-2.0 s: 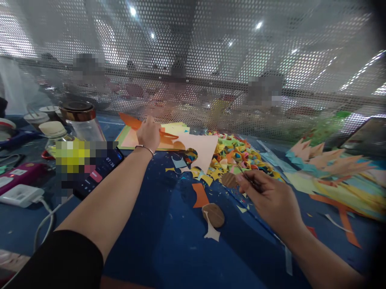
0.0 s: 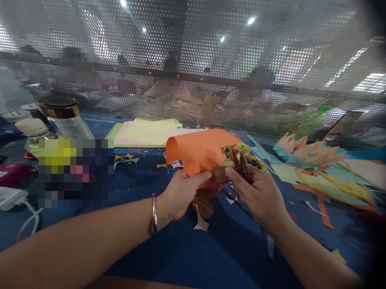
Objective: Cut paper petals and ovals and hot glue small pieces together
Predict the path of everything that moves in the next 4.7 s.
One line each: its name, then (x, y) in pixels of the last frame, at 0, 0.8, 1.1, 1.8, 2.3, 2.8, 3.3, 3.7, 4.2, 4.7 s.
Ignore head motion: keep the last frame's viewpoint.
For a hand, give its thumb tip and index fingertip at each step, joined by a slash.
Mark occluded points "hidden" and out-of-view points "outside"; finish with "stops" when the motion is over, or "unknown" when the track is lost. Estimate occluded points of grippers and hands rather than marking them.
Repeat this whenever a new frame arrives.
orange paper sheet: (202, 151) (197, 152) (199, 154) (196, 148) (201, 154) (205, 155) (208, 159) (210, 163) stops
small dark scissors: (240, 165) (235, 165) (234, 170) (228, 173) (218, 185) (217, 187) (217, 188) (213, 190) (213, 191) (213, 193)
small round cardboard template: (219, 174) (214, 178) (213, 181) (203, 166) (204, 173) (205, 174) (206, 179) (206, 182) stops
left hand: (213, 174)/(218, 172) (212, 177)/(211, 177) (213, 179)/(213, 178) (202, 166)/(194, 170) (206, 174)/(207, 163) (206, 174)/(208, 164) unknown
right hand: (226, 168)/(229, 179) (220, 169)/(219, 167) (217, 174)/(220, 174) (223, 172)/(223, 189) (210, 192)/(210, 198) (211, 193)/(212, 196) (211, 196)/(211, 197) (210, 198)/(210, 202) (210, 200)/(209, 202) (209, 202)/(208, 204)

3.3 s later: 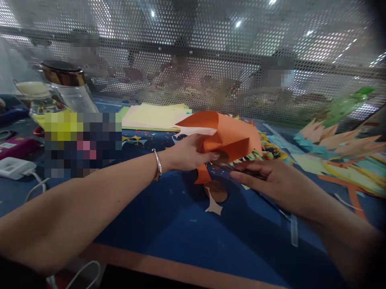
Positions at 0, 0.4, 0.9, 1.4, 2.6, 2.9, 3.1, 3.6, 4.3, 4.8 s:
orange paper sheet: (225, 135) (228, 139) (227, 140) (227, 141) (225, 135) (225, 135) (226, 135) (226, 135) (215, 127) (216, 131)
small dark scissors: (233, 169) (228, 170) (229, 172) (228, 173) (228, 171) (229, 169) (230, 169) (231, 169) (241, 167) (251, 147)
small round cardboard template: (221, 158) (222, 161) (221, 163) (221, 165) (223, 161) (223, 159) (224, 159) (224, 160) (220, 147) (227, 152)
right hand: (227, 175)/(224, 179) (226, 177)/(223, 184) (225, 180)/(222, 184) (224, 182)/(221, 186) (225, 177)/(221, 182) (225, 178)/(222, 183) (226, 176)/(224, 183) (227, 175)/(223, 182) (229, 171)/(231, 178) (235, 154)/(239, 162)

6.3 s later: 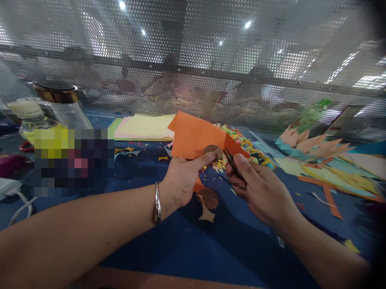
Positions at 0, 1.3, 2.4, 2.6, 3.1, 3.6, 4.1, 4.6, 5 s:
orange paper sheet: (200, 137) (203, 135) (210, 133) (212, 132) (214, 133) (216, 134) (215, 135) (214, 137) (216, 138)
small dark scissors: (232, 163) (229, 161) (224, 165) stops
small round cardboard template: (213, 153) (217, 158) (211, 160) (210, 159) (211, 159) (210, 160) (209, 159) (208, 161) (211, 163)
left hand: (220, 152)/(214, 152) (227, 158)/(219, 152) (217, 158)/(218, 158) (217, 158)/(217, 158) (217, 159)/(216, 159) (216, 161)/(217, 159) (213, 161)/(212, 161) (213, 161)/(213, 162) (214, 167)/(216, 167)
right hand: (236, 153)/(228, 174) (231, 155)/(230, 178) (225, 159)/(232, 182) (224, 159)/(231, 182) (224, 159)/(231, 182) (223, 159)/(231, 183) (224, 158)/(226, 182) (224, 159)/(228, 185) (224, 159)/(229, 185)

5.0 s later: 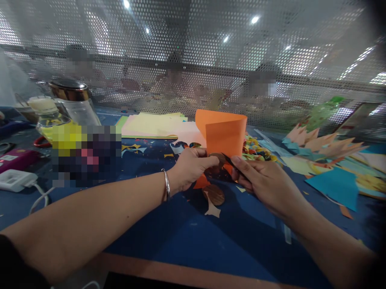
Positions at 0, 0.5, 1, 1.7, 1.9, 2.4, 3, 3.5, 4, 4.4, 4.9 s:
orange paper sheet: (223, 135) (223, 136) (222, 139) (224, 137) (219, 141) (210, 144) stops
left hand: (220, 163)/(222, 163) (220, 163)/(220, 164) (220, 164)/(221, 165) (221, 163)/(220, 166) (222, 163)/(219, 166) (223, 163)/(219, 167) (222, 165)/(219, 168) (223, 163)/(219, 169) (221, 167)/(224, 170) (221, 167)/(223, 171) (222, 166)/(217, 172)

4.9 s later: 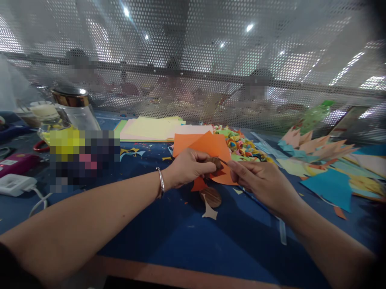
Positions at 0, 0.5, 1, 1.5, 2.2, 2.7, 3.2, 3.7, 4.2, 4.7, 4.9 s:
small dark scissors: (226, 164) (226, 164) (224, 165) (224, 166) (227, 160) (238, 165) (234, 159) (224, 165) (224, 165) (229, 161) (235, 159)
small round cardboard template: (215, 165) (214, 164) (214, 166) (215, 168) (216, 170) (218, 173) (219, 167) (217, 170) (217, 170) (219, 168) (218, 164)
left hand: (218, 169)/(213, 175) (216, 169)/(208, 175) (215, 170)/(210, 177) (215, 172)/(211, 179) (213, 174)/(216, 180) (224, 178)/(216, 180) (226, 167)/(225, 170) (219, 170)/(223, 173) (219, 172)/(219, 177) (223, 168)/(224, 171) (224, 164)/(222, 166)
right hand: (228, 162)/(237, 185) (227, 164)/(237, 185) (225, 166)/(238, 186) (224, 167)/(238, 187) (229, 161)/(232, 179) (221, 171)/(226, 177) (233, 162)/(233, 178) (223, 170)/(229, 182) (223, 170)/(229, 184) (229, 164)/(237, 181) (232, 159)/(238, 176)

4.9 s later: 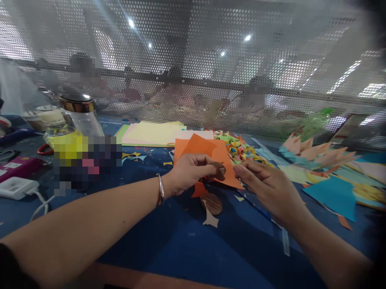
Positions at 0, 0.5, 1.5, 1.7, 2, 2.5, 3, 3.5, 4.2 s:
orange paper sheet: (205, 152) (203, 154) (201, 172) (203, 173) (186, 137) (170, 129) (176, 142) stops
small dark scissors: (236, 166) (234, 168) (255, 168) (255, 170) (237, 173) (224, 195) (228, 169) (233, 166) (234, 175)
small round cardboard template: (219, 170) (222, 177) (231, 171) (232, 170) (223, 181) (206, 206) hidden hidden (200, 193)
oval cardboard template: (212, 205) (212, 205) (212, 205) (212, 205) (212, 205) (212, 205) (210, 199) (207, 192) (205, 196)
pale pink star-shaped paper scrap: (210, 219) (210, 219) (210, 219) (210, 219) (210, 219) (210, 219) (210, 219) (201, 196) (184, 201)
left hand: (225, 171)/(223, 172) (236, 178)/(222, 178) (184, 157)/(176, 158) (183, 151)/(179, 152) (160, 129)/(159, 130) (160, 134)/(149, 124) (226, 221)/(215, 196) (207, 194)/(209, 177) (196, 178)/(196, 170)
right hand: (233, 166)/(239, 183) (224, 174)/(230, 184) (237, 167)/(238, 171) (237, 166)/(239, 171) (224, 176)/(230, 186) (205, 195)/(214, 209) (221, 176)/(224, 186) (223, 172)/(222, 173) (221, 176)/(221, 182)

